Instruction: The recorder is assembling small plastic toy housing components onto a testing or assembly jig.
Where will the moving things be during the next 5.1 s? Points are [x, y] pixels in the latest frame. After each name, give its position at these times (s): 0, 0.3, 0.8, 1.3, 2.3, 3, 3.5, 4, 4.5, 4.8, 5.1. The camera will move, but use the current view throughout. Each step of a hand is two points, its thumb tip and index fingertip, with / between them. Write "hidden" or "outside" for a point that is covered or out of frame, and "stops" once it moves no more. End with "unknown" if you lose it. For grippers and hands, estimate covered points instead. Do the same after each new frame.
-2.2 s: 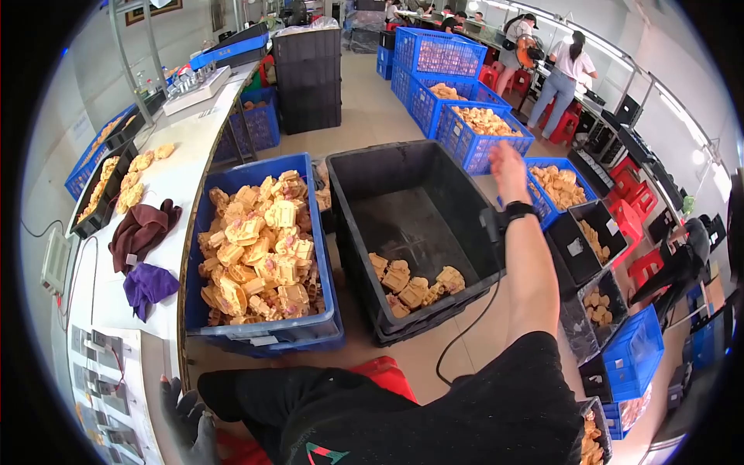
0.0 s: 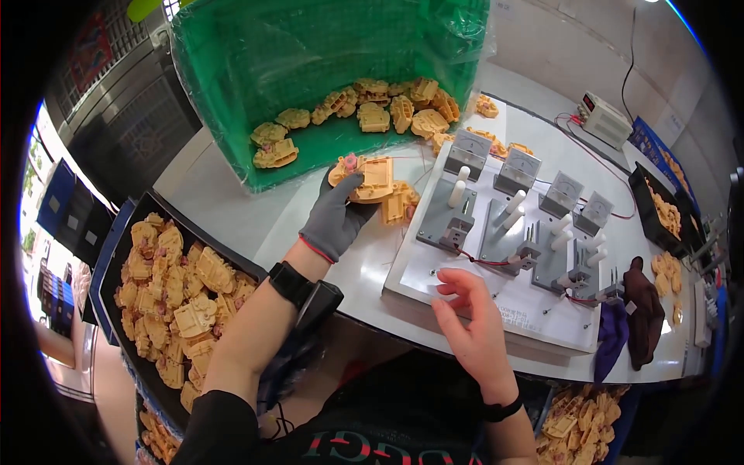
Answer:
tan plastic toy housing: [365, 178] [359, 185] [375, 201] [387, 192] [431, 155] [441, 156] [451, 152] [466, 184] [459, 192] stops
tan plastic toy housing: [400, 202] [400, 202] [400, 202] [400, 202] [400, 202] [400, 202] [400, 202] [400, 202] [386, 191] [382, 188] [364, 183]
left hand: [357, 174]/[355, 160] [330, 179]/[354, 171] [342, 195]/[369, 194] [355, 187]/[376, 189] [404, 139]/[426, 146] [416, 136]/[426, 138] [446, 157]/[432, 121] [452, 201]/[464, 173] [401, 194]/[414, 176] [380, 203]/[397, 184] [369, 202]/[377, 176]
right hand: [437, 306]/[447, 277] [449, 295]/[467, 262] [448, 266]/[469, 231] [447, 268]/[459, 239] [437, 274]/[450, 246] [436, 275]/[450, 247] [435, 274]/[448, 247] [439, 278]/[455, 247] [458, 273]/[470, 255] [438, 273]/[438, 267] [437, 271]/[439, 263]

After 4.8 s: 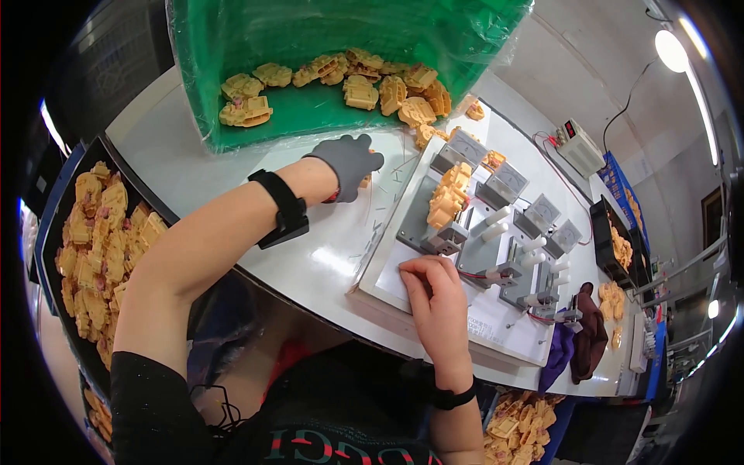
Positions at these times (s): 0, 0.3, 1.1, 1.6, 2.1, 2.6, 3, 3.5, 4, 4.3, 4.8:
tan plastic toy housing: [365, 174] [345, 166] [461, 275] [510, 289] [520, 273] [517, 184] [499, 173] [509, 191] [505, 220] [501, 229] [501, 229]
left hand: [348, 185]/[369, 167] [339, 183]/[352, 155] [451, 251]/[456, 221] [476, 287]/[491, 231] [507, 303]/[535, 233] [520, 149]/[513, 161] [518, 152]/[500, 157] [516, 197]/[508, 160] [503, 228]/[510, 204] [498, 225]/[512, 190] [377, 129]/[393, 98]
right hand: [409, 275]/[410, 268] [409, 272]/[412, 265] [491, 302]/[471, 269] [531, 313]/[507, 288] [499, 324]/[556, 287] [474, 290]/[494, 274] [473, 295]/[489, 281] [473, 297]/[490, 281] [472, 298]/[489, 283] [477, 292]/[507, 274] [508, 312]/[512, 305]

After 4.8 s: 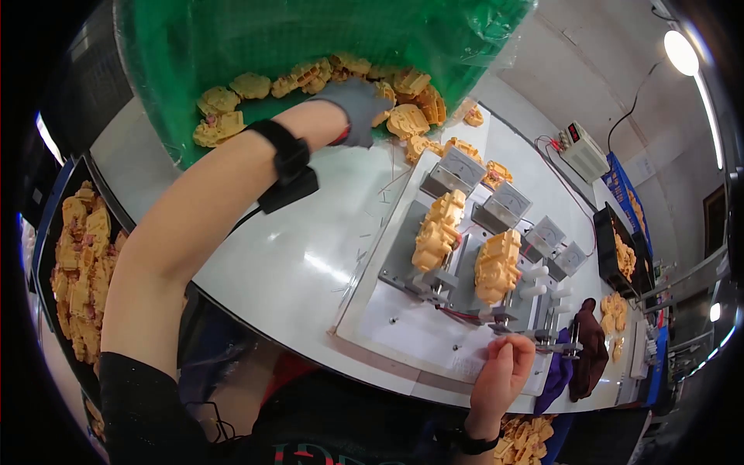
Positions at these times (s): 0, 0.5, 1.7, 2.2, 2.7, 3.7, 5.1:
tan plastic toy housing: [382, 99] hidden [506, 357] [461, 341] [449, 340] [542, 314] [540, 292]
left hand: [365, 142]/[384, 106] [371, 123]/[391, 108] [502, 383]/[509, 317] [466, 330]/[482, 325] [447, 370]/[458, 315] [566, 315]/[555, 289] [478, 193]/[480, 150]
right hand: [505, 345]/[509, 338] [512, 346]/[515, 341] [513, 396]/[525, 362] [479, 394]/[516, 373] [521, 340]/[540, 326] [510, 350]/[524, 339] [524, 346]/[542, 332]

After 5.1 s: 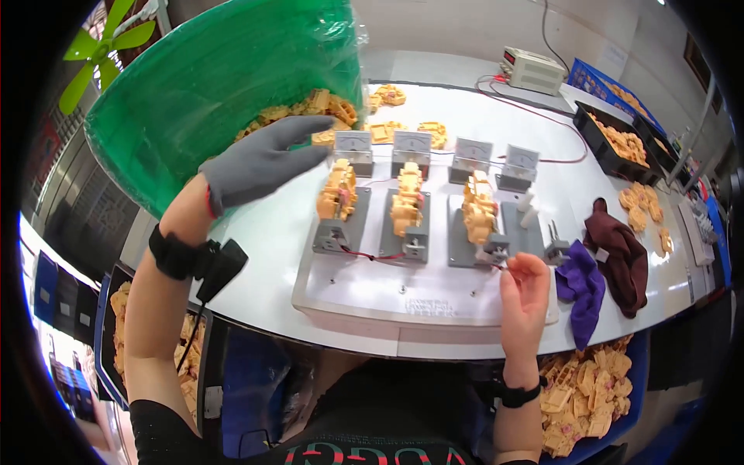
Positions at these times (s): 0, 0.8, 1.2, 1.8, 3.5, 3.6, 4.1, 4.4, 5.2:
tan plastic toy housing: hidden [316, 141] [297, 148] [480, 182] [538, 215] stops
left hand: [330, 156]/[336, 125] [309, 158]/[311, 142] [273, 137]/[288, 135] [458, 131]/[487, 169] [512, 261]/[526, 190] [387, 288]/[405, 220] [319, 287]/[315, 254] [331, 284]/[331, 269] [329, 288]/[326, 278]
right hand: [502, 275]/[518, 252] [517, 285]/[528, 268] [542, 280]/[551, 266] [542, 268]/[553, 251] [553, 271]/[568, 258] [562, 277]/[568, 274] [574, 275]/[568, 275] [553, 282]/[549, 282] [546, 299]/[547, 295]

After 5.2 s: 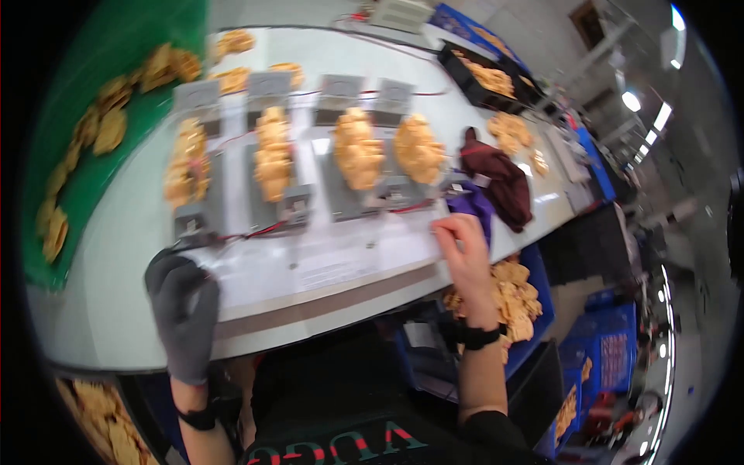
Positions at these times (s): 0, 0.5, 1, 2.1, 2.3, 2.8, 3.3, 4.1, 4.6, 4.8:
left hand: [201, 292]/[194, 282] [183, 284]/[180, 274] [172, 269]/[169, 258] [180, 266]/[170, 255] [181, 264]/[172, 256] [181, 265]/[171, 257] [181, 264]/[170, 253] [176, 261]/[170, 252] [207, 292]/[197, 274] [211, 295]/[199, 276]
right hand: [434, 230]/[433, 225] [422, 232]/[422, 227] [416, 225]/[424, 223] [334, 230]/[339, 232] [336, 231]/[342, 234] [333, 234]/[345, 238] [336, 233]/[346, 237] [339, 233]/[348, 236] [366, 245]/[371, 240] [367, 243]/[371, 233]

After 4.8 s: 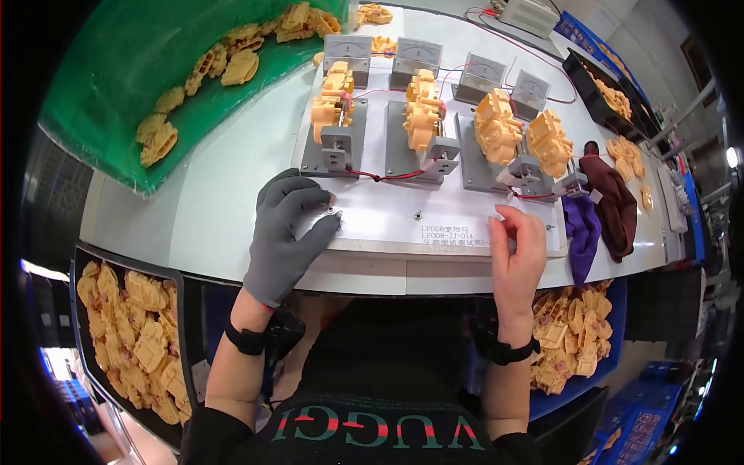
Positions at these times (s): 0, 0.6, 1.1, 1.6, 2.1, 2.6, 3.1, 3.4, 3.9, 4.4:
left hand: [331, 224]/[326, 203] [349, 215]/[340, 195] [345, 205]/[346, 186] [340, 204]/[350, 182] [339, 188]/[352, 170] [363, 164]/[359, 170] [368, 163]/[366, 165] [321, 188]/[323, 174] [302, 169]/[305, 151] [314, 197]/[321, 181]
right hand: [494, 222]/[500, 214] [519, 216]/[521, 207] [526, 209]/[528, 198] [525, 205]/[527, 192] [525, 200]/[528, 185] [517, 201]/[522, 188] [558, 194]/[561, 182] [594, 240]/[586, 219] [665, 239]/[655, 220] [521, 244]/[523, 231]

